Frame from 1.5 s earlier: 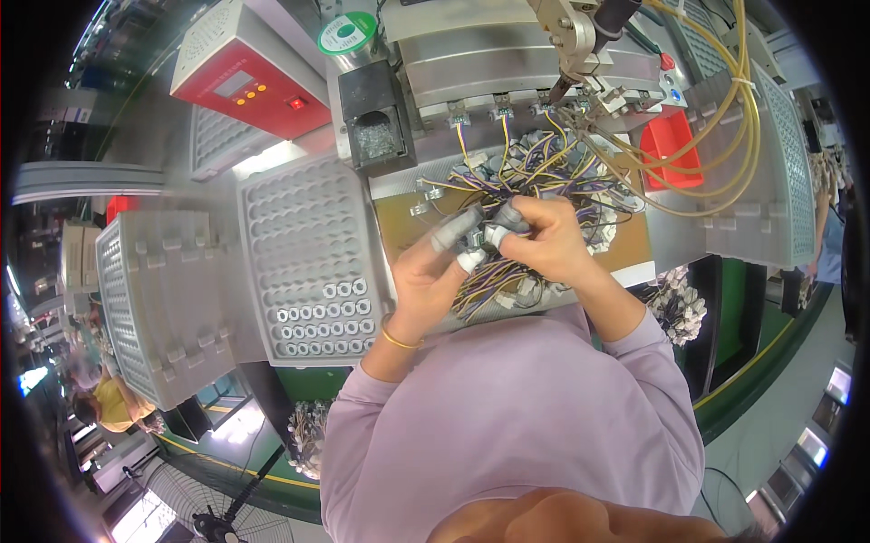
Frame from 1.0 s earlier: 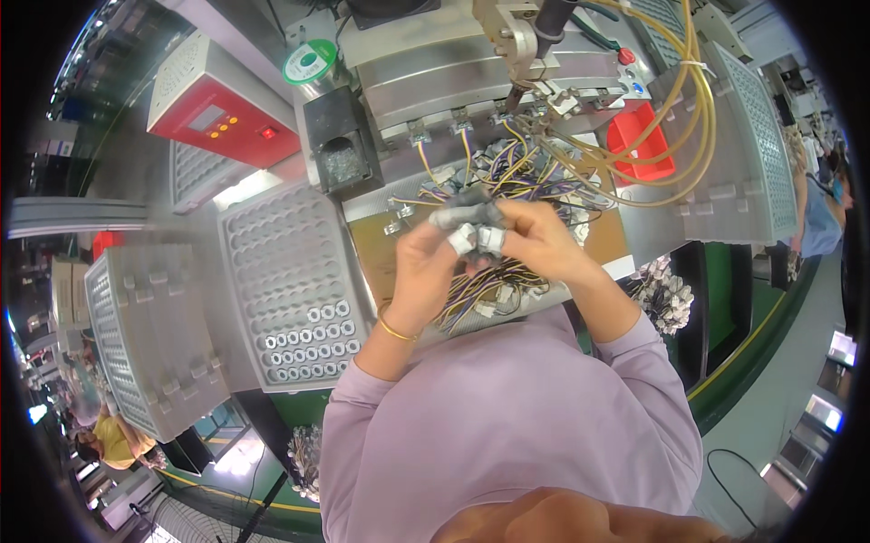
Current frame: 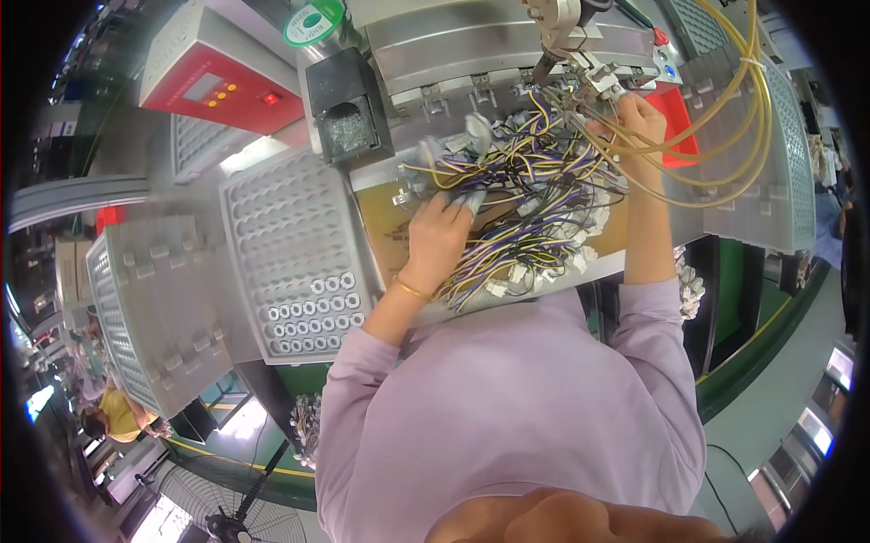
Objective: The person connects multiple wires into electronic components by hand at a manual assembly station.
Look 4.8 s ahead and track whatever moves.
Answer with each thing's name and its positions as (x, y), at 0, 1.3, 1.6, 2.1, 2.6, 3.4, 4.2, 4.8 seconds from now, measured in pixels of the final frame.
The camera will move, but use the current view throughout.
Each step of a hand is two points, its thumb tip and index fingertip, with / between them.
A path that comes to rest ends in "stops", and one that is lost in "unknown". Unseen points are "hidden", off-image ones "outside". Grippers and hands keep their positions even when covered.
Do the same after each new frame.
small round metal motor: (614, 98) (571, 78) stops
yellow and purple wire harness: (605, 133) (568, 112) stops
small round metal motor: hidden (301, 290) (410, 228) (470, 231) (472, 208) (647, 109) (605, 78) (605, 78)
yellow and purple wire harness: hidden (487, 221) (486, 222) (504, 228) (504, 220) (632, 140) (626, 120) (626, 120)
yellow and purple wire harness: hidden hidden hidden hidden hidden hidden (497, 219) (441, 222)
left hand: (467, 220)/(474, 202) (310, 282)/(298, 279) (408, 234)/(400, 200) (469, 246)/(461, 200) (467, 218)/(478, 192) (517, 196)/(525, 175) (479, 233)/(484, 216) (406, 241)/(409, 220)
right hand: (620, 99)/(609, 99) (495, 223)/(494, 216) (491, 223)/(476, 208) (499, 229)/(508, 223) (483, 217)/(486, 208) (652, 116)/(647, 123) (662, 164)/(659, 154) (442, 228)/(446, 221)

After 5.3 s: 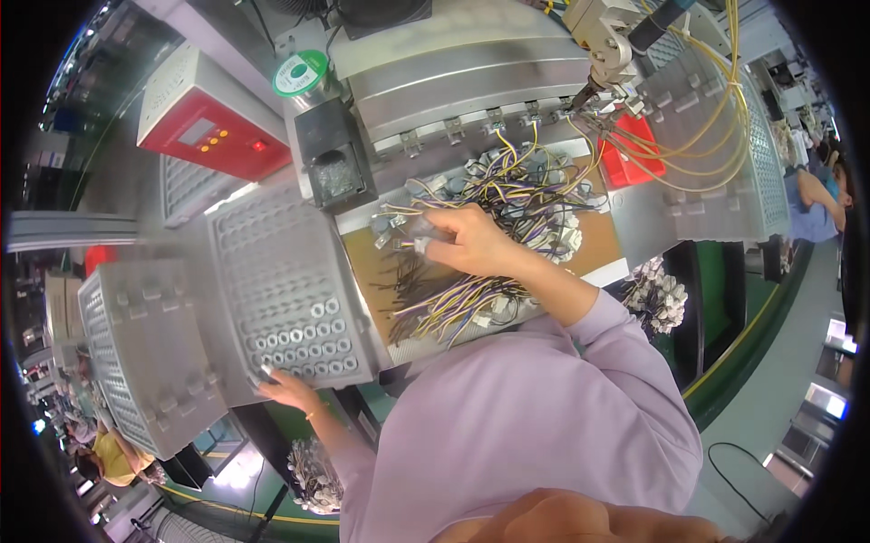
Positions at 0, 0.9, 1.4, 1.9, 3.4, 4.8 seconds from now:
small round metal motor: hidden (377, 253) (422, 245) (408, 234) (426, 165) (414, 144)
yellow and purple wire harness: (432, 244) (441, 235) (454, 237) (440, 243) (452, 189) (434, 181)
left hand: (272, 367)/(260, 373) (376, 259)/(372, 232) (432, 260)/(417, 224) (404, 238)/(408, 219) (438, 298)/(442, 280) (393, 320)/(397, 301)
right hand: (429, 248)/(438, 239) (444, 236)/(440, 231) (450, 237)/(452, 233) (441, 244)/(441, 239) (450, 170)/(464, 177) (457, 245)/(455, 234)

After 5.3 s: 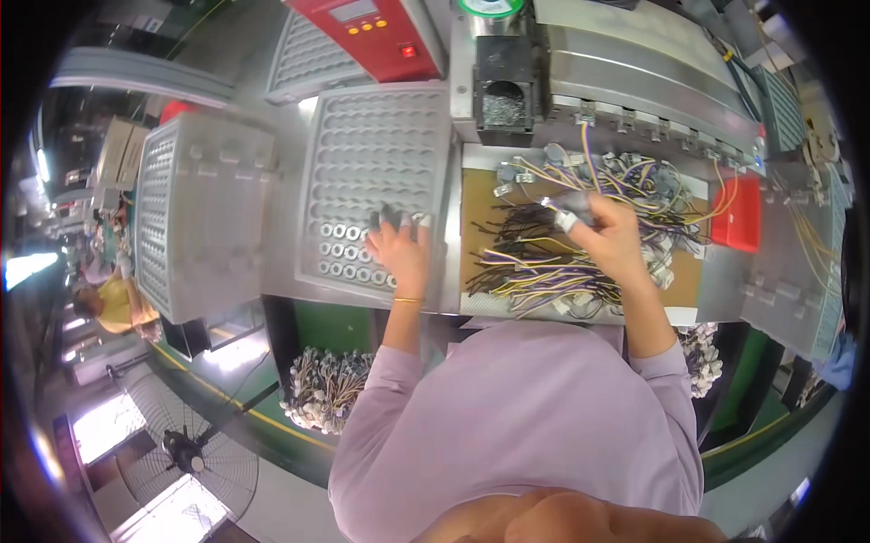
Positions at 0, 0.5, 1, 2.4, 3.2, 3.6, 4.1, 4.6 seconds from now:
small round metal motor: (406, 225) (534, 214) (562, 222) (631, 146) hidden hidden hidden hidden
yellow and purple wire harness: (567, 216) (574, 220) (586, 229) (624, 179) hidden hidden hidden hidden
small round metal motor: hidden hidden hidden hidden hidden hidden (339, 202) (545, 217)
yellow and purple wire harness: hidden hidden hidden hidden (560, 234) (576, 219) (571, 220) (578, 228)
left hand: (415, 225)/(403, 219) (523, 225)/(529, 193) (552, 237)/(555, 197) (513, 215)/(515, 200) (522, 228)/(523, 207) (444, 206)/(434, 189) (349, 208)/(342, 192) (544, 235)/(542, 191)
right hand: (568, 223)/(567, 215) (565, 221)/(565, 217) (576, 226)/(579, 227) (635, 152)/(629, 155) (630, 149)/(623, 154) (571, 225)/(568, 216) (569, 221)/(563, 211) (568, 224)/(568, 218)

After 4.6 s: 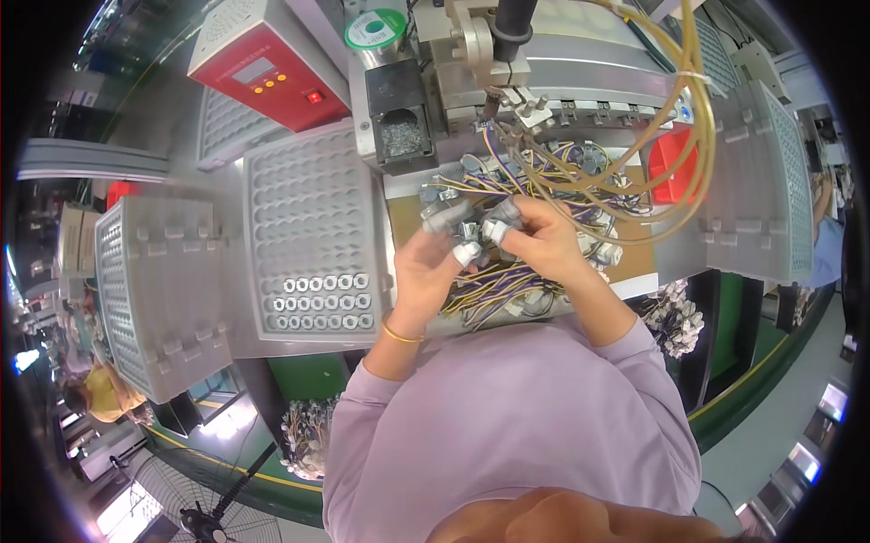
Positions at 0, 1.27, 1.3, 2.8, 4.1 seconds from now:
small round metal motor: (469, 231) (583, 140) (581, 140) hidden (566, 114)
yellow and purple wire harness: (503, 233) (579, 191) (578, 193) (569, 156) (569, 156)
small round metal motor: hidden hidden hidden (276, 291) (512, 224)
yellow and purple wire harness: hidden hidden hidden (502, 234) (546, 237)
left hand: (471, 248)/(461, 206) (449, 228)/(447, 199) (448, 231)/(447, 203) (283, 287)/(273, 286) (494, 230)/(502, 205)
right hand: (492, 232)/(491, 226) (589, 143)/(590, 153) (588, 144)/(589, 153) (508, 242)/(495, 231) (519, 233)/(511, 225)

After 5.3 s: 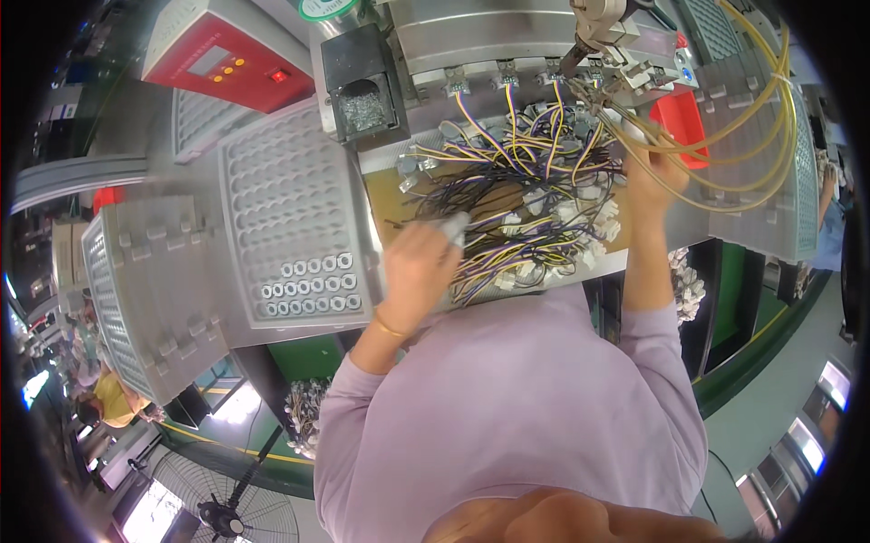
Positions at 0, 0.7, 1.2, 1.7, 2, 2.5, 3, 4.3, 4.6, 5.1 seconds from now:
small round metal motor: hidden (278, 262) (296, 250) (457, 229) (469, 236) (562, 185) (643, 102) (634, 76) stops
yellow and purple wire harness: hidden (483, 236) (473, 224) (494, 231) (510, 236) (567, 217) (626, 138) (639, 123) stops
left hand: (455, 240)/(462, 220) (289, 258)/(279, 250) (302, 248)/(296, 230) (460, 244)/(450, 193) (467, 239)/(464, 200) (541, 224)/(540, 168) (524, 226)/(539, 196) (385, 253)/(381, 228) (401, 246)/(402, 219) (389, 255)/(382, 228)
right hand: (619, 132)/(619, 127) (490, 237)/(498, 230) (473, 222)/(470, 214) (482, 224)/(485, 221) (499, 230)/(508, 227) (561, 190)/(552, 175) (647, 103)/(640, 105) (470, 252)/(465, 241) (490, 250)/(488, 238) (472, 258)/(472, 246)

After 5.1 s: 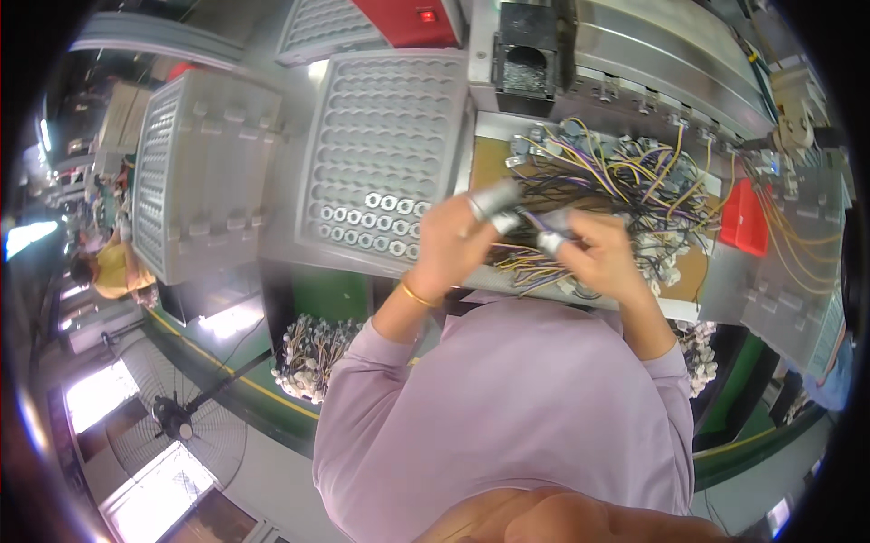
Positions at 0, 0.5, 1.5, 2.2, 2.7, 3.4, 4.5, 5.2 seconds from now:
small round metal motor: hidden (376, 176) (586, 210) (617, 197) (625, 198) (662, 208) (742, 181) hidden
yellow and purple wire harness: (537, 224) (574, 211) (628, 228) (655, 225) (663, 230) (695, 244) (716, 217) (742, 199)
yellow and purple wire harness: hidden hidden hidden hidden hidden hidden (585, 256) (540, 219)
left hand: (482, 215)/(490, 187) (394, 186)/(386, 169) (573, 220)/(584, 191) (613, 207)/(623, 190) (617, 206)/(627, 189) (654, 203)/(664, 184) (559, 254)/(574, 234) (526, 212)/(534, 191)
right hand: (559, 246)/(561, 235) (577, 218)/(568, 204) (600, 225)/(606, 221) (761, 175)/(773, 164) (768, 179)/(776, 168) (669, 224)/(661, 203) (747, 184)/(741, 181) (571, 233)/(567, 211)

